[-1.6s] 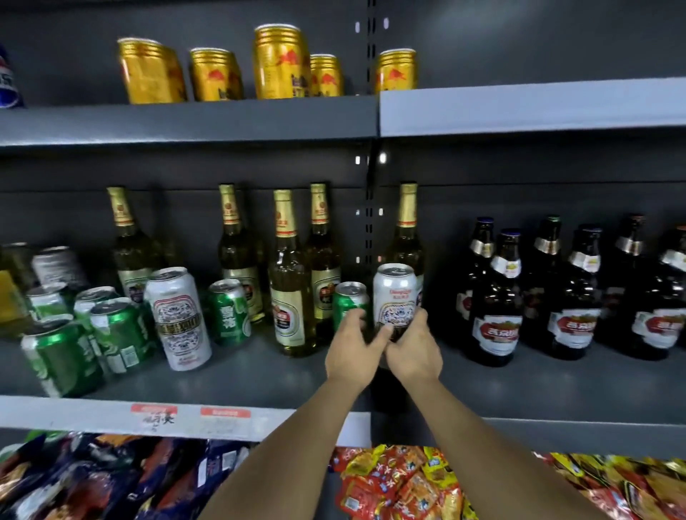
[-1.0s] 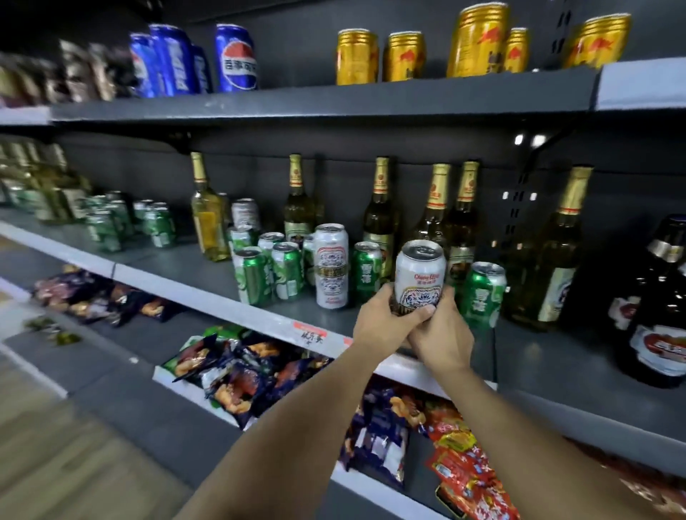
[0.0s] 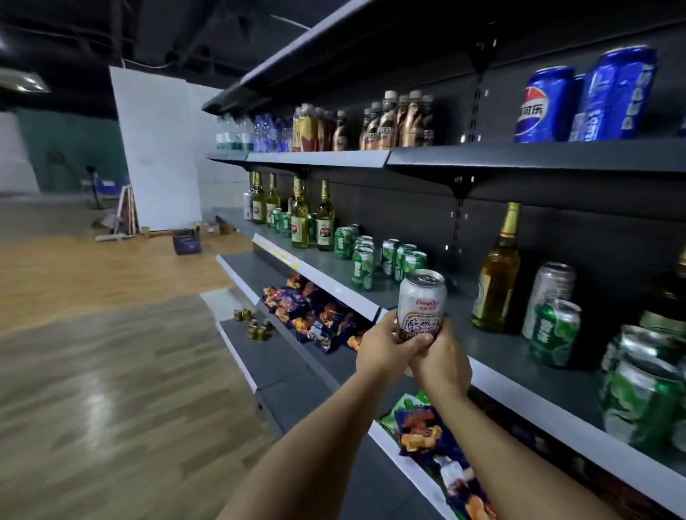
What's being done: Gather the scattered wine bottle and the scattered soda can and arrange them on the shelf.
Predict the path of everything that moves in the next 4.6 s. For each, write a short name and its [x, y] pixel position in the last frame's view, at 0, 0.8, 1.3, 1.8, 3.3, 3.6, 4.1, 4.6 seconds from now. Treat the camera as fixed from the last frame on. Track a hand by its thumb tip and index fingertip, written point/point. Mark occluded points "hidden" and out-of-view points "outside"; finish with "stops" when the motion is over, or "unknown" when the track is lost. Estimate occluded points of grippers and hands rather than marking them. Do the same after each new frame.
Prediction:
tall white beer can: [421, 311] [424, 279] hidden hidden [410, 281] stops
left hand: [429, 337]/[414, 319] [415, 286]/[410, 281] unknown
right hand: [413, 336]/[433, 325] [410, 292]/[424, 290] unknown

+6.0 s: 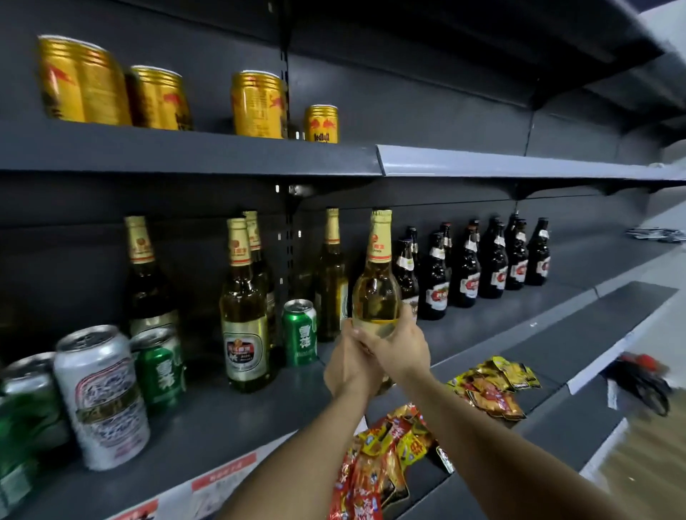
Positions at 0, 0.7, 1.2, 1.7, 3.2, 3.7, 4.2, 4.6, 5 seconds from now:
gold-necked glass beer bottle: [376, 300] [368, 283] [369, 288] [366, 290] [313, 294] [297, 285] stops
small green can: [299, 331] [299, 331] [298, 327] [286, 345] [180, 411] stops
gold-necked glass beer bottle: [331, 279] [331, 279] [331, 279] [331, 279] [331, 279] [331, 279] [326, 270] [324, 270] [320, 268]
left hand: [368, 330]/[364, 328] [382, 333]/[357, 313] [322, 331]/[277, 327] [311, 349]/[269, 345] [340, 305]/[298, 287] [322, 295]/[274, 283] stops
right hand: [353, 327]/[387, 311] [356, 312]/[377, 294] [358, 312]/[381, 294] [360, 313]/[381, 299] [320, 340]/[326, 316] [338, 321]/[353, 292] [313, 320]/[338, 301] [314, 322]/[330, 302] [312, 322]/[329, 299]

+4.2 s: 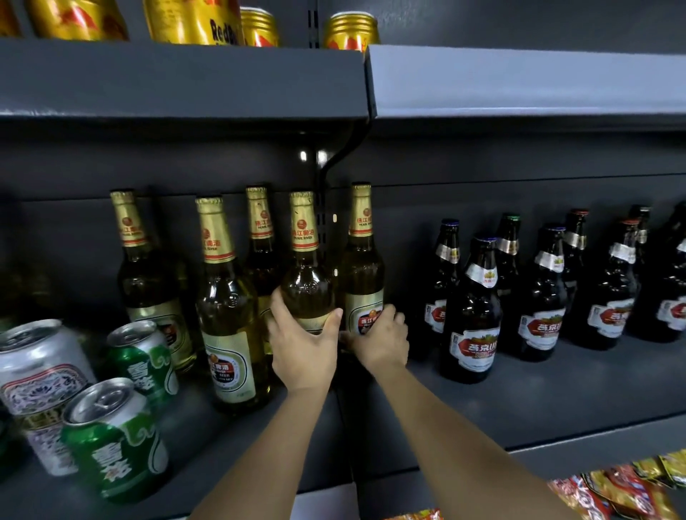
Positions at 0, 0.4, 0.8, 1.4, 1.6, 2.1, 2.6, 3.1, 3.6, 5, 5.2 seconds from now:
gold-necked glass beer bottle: [307, 287] [307, 286] [308, 284] [360, 294] [387, 291] [373, 296] [375, 302] stops
gold-necked glass beer bottle: [228, 311] [228, 311] [228, 311] [228, 311] [228, 311] [228, 311] [228, 311] [233, 304] [255, 316] [261, 325] [261, 325]
gold-necked glass beer bottle: [263, 268] [263, 268] [263, 268] [263, 268] [263, 268] [263, 268] [263, 268] [263, 268] hidden [249, 269] [252, 269]
left hand: [339, 308]/[276, 286] [339, 308]/[278, 286] [341, 307]/[278, 285] [393, 326]/[352, 308] [419, 329]/[372, 304] [402, 330]/[359, 310] [280, 323]/[229, 302] [256, 336]/[215, 304] [286, 344]/[236, 328] [214, 310]/[256, 318] [220, 306]/[260, 314]
right hand: [339, 332]/[381, 311] [341, 336]/[370, 310] [339, 334]/[370, 306] [351, 377]/[379, 327] [373, 370]/[394, 339] [363, 369]/[386, 341] [361, 369]/[374, 342] [227, 404]/[271, 349] [244, 400]/[278, 359] [290, 327]/[281, 339] [294, 319]/[283, 332]

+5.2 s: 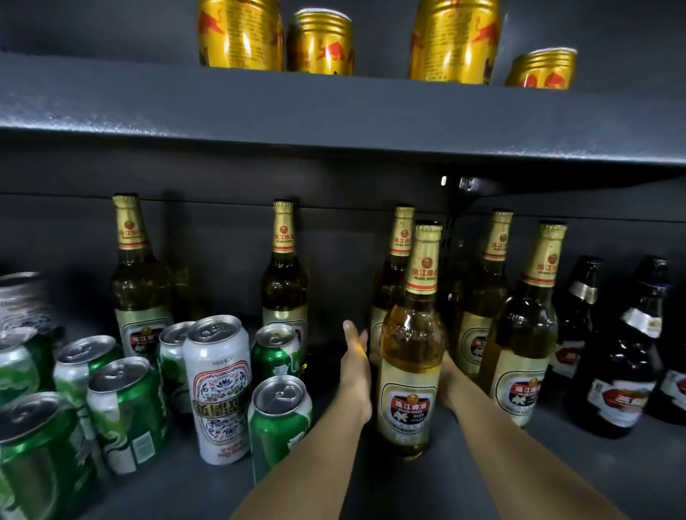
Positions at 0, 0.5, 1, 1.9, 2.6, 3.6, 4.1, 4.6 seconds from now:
small green can: [280, 423] [280, 423] [280, 423] [274, 428] outside outside outside outside
tall white beer can: [219, 389] [219, 389] [219, 389] [219, 377] outside hidden outside outside
left hand: [348, 318]/[373, 330] [353, 346]/[382, 357] [338, 414]/[345, 422] [251, 390]/[210, 384] outside unknown
right hand: [412, 340]/[406, 353] [440, 374]/[421, 370] [410, 426]/[415, 422] [243, 432]/[290, 375] outside/[99, 442] unknown

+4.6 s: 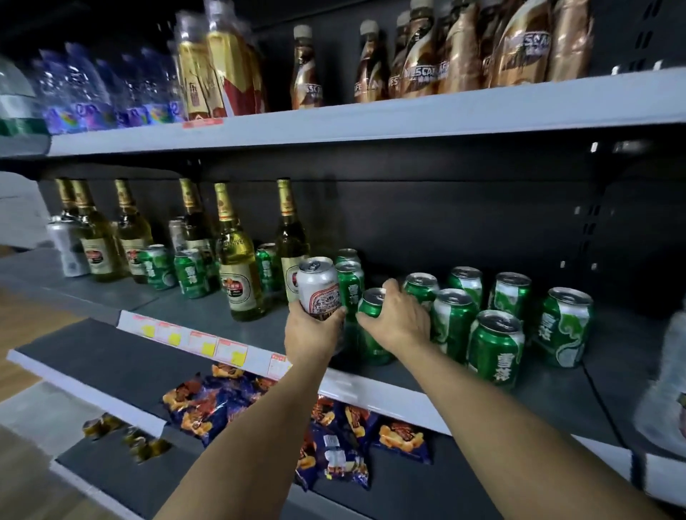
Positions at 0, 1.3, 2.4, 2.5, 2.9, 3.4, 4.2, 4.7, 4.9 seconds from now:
small green can: [375, 325] [380, 309] stops
small green can: outside outside outside outside outside outside [399, 367] [368, 333] [372, 331]
small green can: outside outside outside outside outside outside [492, 383] [418, 347] [422, 347]
left hand: [344, 304]/[310, 307] outside/[678, 474] outside outside outside outside [431, 349]/[366, 338] [394, 325]/[349, 305] [398, 325]/[351, 301]
right hand: [355, 309]/[383, 290] outside outside outside outside outside [465, 375]/[504, 338] [400, 343]/[442, 317] [406, 342]/[444, 321]

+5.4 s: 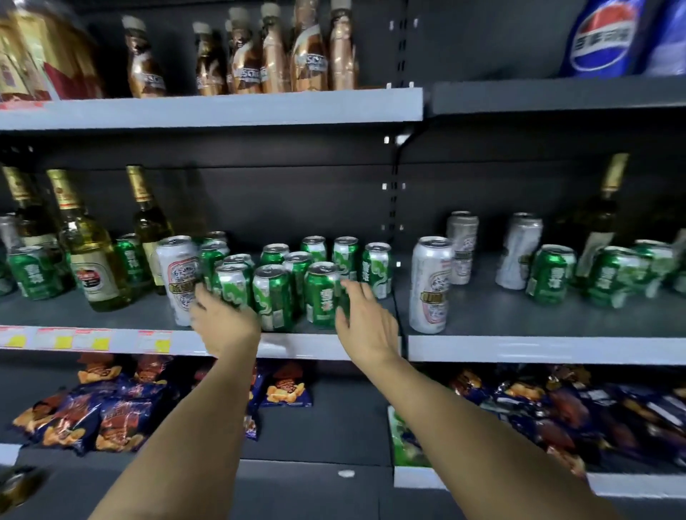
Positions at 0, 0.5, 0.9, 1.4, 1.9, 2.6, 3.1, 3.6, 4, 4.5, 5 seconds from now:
small green can: outside outside outside outside outside [576, 267] [510, 284] [537, 285] stops
small green can: [651, 268] [651, 268] [651, 268] [651, 268] [651, 268] [656, 261] [640, 271] [683, 264] [625, 279] [619, 290] [619, 290]
small green can: [551, 272] [551, 272] [551, 272] [551, 272] [551, 272] [551, 272] [551, 272] [561, 271] [542, 279] [536, 272] [536, 272]
small green can: [613, 277] [613, 277] [613, 277] [613, 277] [613, 277] [613, 277] [613, 277] [613, 277] [613, 277] [615, 273] [566, 276]
left hand: [241, 309]/[201, 286] [555, 301]/[538, 282] outside outside/[684, 240] outside [587, 265]/[552, 255] [518, 283]/[485, 271] [584, 262]/[542, 237] [549, 264]/[518, 251] [619, 231]/[584, 236] [605, 254]/[579, 238]
right hand: [336, 302]/[340, 278] [671, 342]/[670, 323] outside outside outside [656, 260]/[682, 234] [630, 272]/[653, 264] [662, 266]/outside [609, 287]/[625, 273] [654, 256]/[652, 250] [597, 289]/[603, 266]

